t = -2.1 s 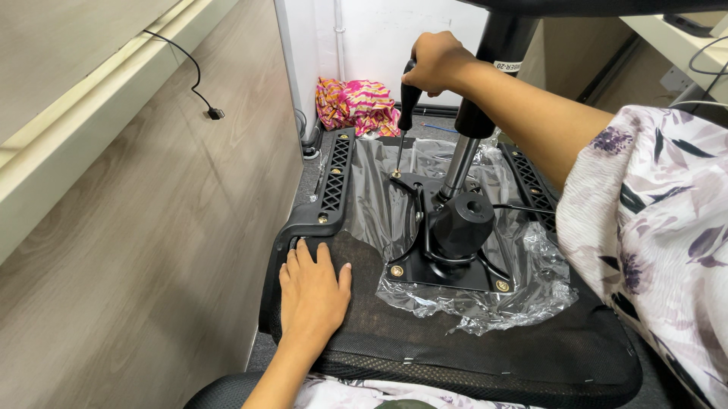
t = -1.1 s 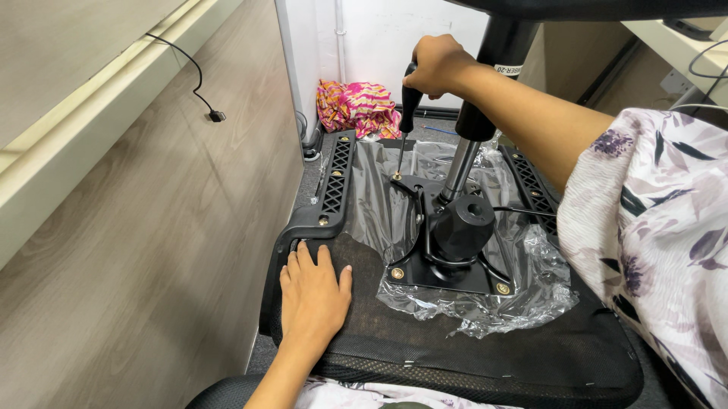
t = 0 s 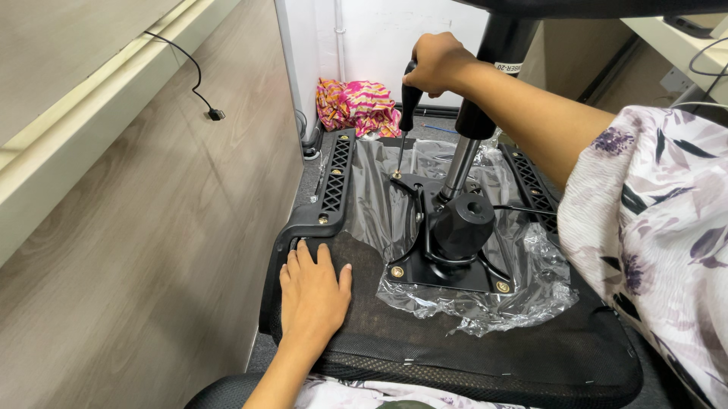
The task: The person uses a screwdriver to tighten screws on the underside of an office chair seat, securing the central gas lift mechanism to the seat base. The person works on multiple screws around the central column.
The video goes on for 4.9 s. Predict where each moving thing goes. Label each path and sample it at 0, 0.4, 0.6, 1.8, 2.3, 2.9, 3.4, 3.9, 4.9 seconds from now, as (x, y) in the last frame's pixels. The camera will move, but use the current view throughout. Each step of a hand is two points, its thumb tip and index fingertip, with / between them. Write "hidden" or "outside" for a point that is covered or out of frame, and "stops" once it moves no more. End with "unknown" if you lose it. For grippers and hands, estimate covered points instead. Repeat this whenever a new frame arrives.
right hand: (410, 78)/(422, 80) (408, 79)/(425, 82) (399, 73)/(429, 76) (408, 84)/(410, 57) (393, 67)/(412, 72) (417, 85)/(400, 75) (393, 84)/(412, 73) (417, 95)/(404, 77) (422, 92)/(402, 94)

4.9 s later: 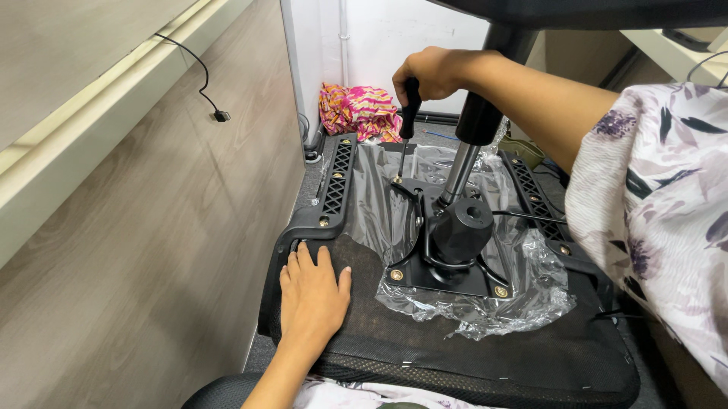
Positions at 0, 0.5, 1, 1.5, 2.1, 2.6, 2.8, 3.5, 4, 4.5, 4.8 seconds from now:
black-handled screwdriver: (407, 125) (415, 129) (410, 125) (402, 123) (358, 232) stops
left hand: (346, 269)/(317, 247) (346, 269)/(318, 247) (345, 270)/(316, 247) (343, 222)/(343, 222) (353, 223)/(368, 232) (358, 225)/(372, 225) (359, 225)/(371, 224) (356, 226)/(365, 223) stops
right hand: (424, 99)/(404, 101) (397, 87)/(425, 81) (424, 111)/(405, 100) (394, 128)/(414, 112) (392, 166)/(395, 164) (394, 165)/(417, 168) (394, 173)/(415, 174) (404, 166)/(399, 165) (397, 182)/(399, 180) (407, 165)/(404, 166) (404, 175)/(401, 173)

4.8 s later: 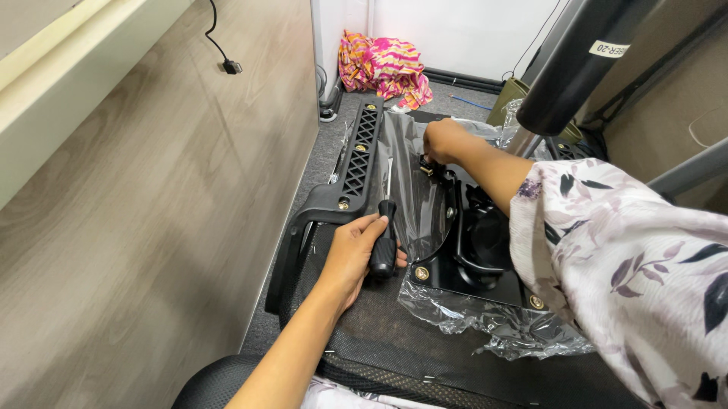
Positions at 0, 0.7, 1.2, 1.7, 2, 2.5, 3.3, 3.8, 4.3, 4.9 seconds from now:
black-handled screwdriver: (386, 225) (386, 224) (382, 222) (430, 222) (478, 220) (480, 215) (506, 229) (498, 216) (505, 200) (499, 200)
black office chair: (479, 256) (479, 256) (479, 256) (479, 256) (479, 256) (479, 256) (499, 264) (499, 265) (506, 261) (518, 259)
left hand: (384, 217)/(393, 214) (385, 217)/(394, 215) (382, 216)/(383, 207) (422, 217)/(435, 222) (471, 214)/(486, 210) (477, 211)/(486, 210) (562, 229)/(522, 236) (553, 222)/(512, 215) (549, 212)/(515, 203) (541, 209)/(509, 203)
right hand: (434, 156)/(430, 153) (423, 167)/(421, 163) (452, 138)/(441, 133) (561, 169)/(549, 167) (525, 189)/(523, 182) (509, 199)/(516, 191) (546, 220)/(574, 243) (542, 224)/(563, 244) (553, 234)/(569, 258) (566, 229)/(583, 254)

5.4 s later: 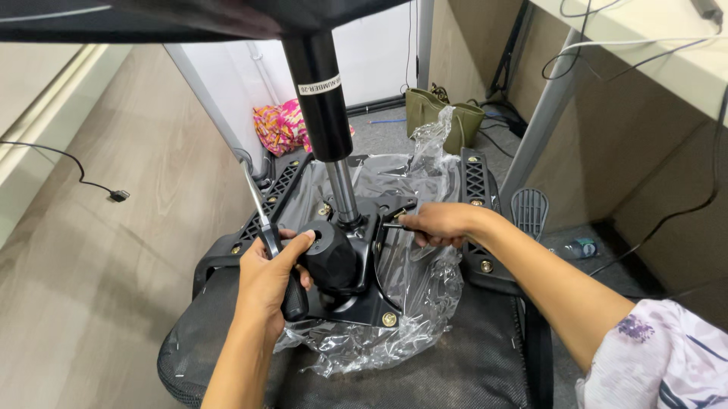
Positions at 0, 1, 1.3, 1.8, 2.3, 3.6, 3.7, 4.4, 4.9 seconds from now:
black-handled screwdriver: (273, 241) (302, 238) (362, 238) (376, 270) stops
brass screw with washer: (400, 215) (400, 215) (400, 215) (400, 215) (404, 212) (414, 198) (414, 197) (410, 199) (404, 210)
left hand: (311, 234)/(296, 237) (333, 232)/(328, 244) (386, 236)/(386, 242) (395, 261)/(396, 252) (397, 266)/(402, 260) stops
right hand: (403, 220)/(428, 245) (405, 225)/(414, 242) (405, 228)/(418, 241) (407, 207)/(414, 211) (404, 216)/(423, 205) (414, 192)/(419, 187) (413, 193)/(416, 188) (413, 192)/(413, 187) (407, 204)/(408, 198)

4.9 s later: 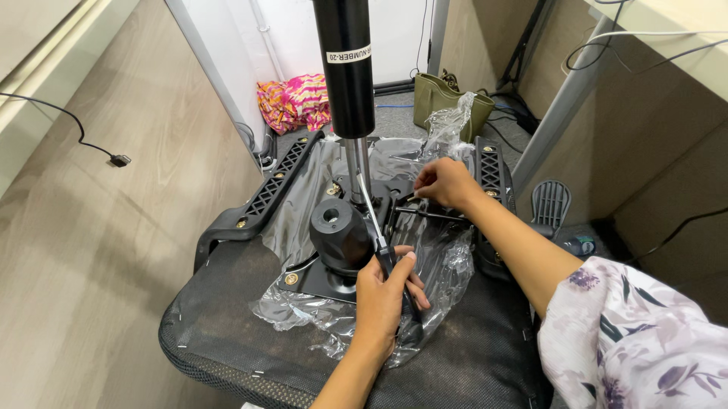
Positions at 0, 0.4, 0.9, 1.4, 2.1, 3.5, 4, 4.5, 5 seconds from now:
brass screw with washer: (414, 200) (413, 201) (414, 196) (428, 166) (423, 180) stops
right hand: (417, 195)/(419, 189) (419, 203)/(417, 193) (417, 195)/(416, 188) (434, 164)/(427, 156) (425, 173)/(421, 174) (423, 177)/(421, 178) (422, 177)/(420, 177) (421, 177)/(428, 179) (423, 182)/(420, 175)

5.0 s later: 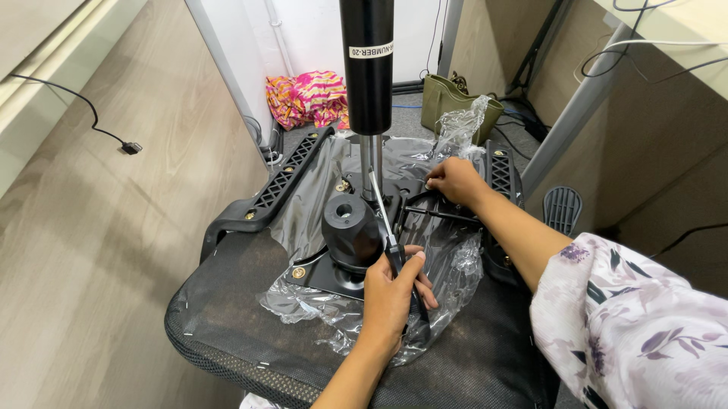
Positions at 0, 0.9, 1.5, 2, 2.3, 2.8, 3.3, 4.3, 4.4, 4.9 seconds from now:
brass screw with washer: (429, 184) (427, 185) (432, 183) (431, 184) (428, 184) (435, 185) (433, 181) (448, 160) stops
right hand: (431, 182)/(429, 175) (429, 186)/(423, 179) (439, 180)/(432, 174) (433, 182)/(430, 175) (427, 184)/(425, 177) (430, 185)/(444, 179) (435, 183)/(432, 175) (455, 154)/(446, 156) stops

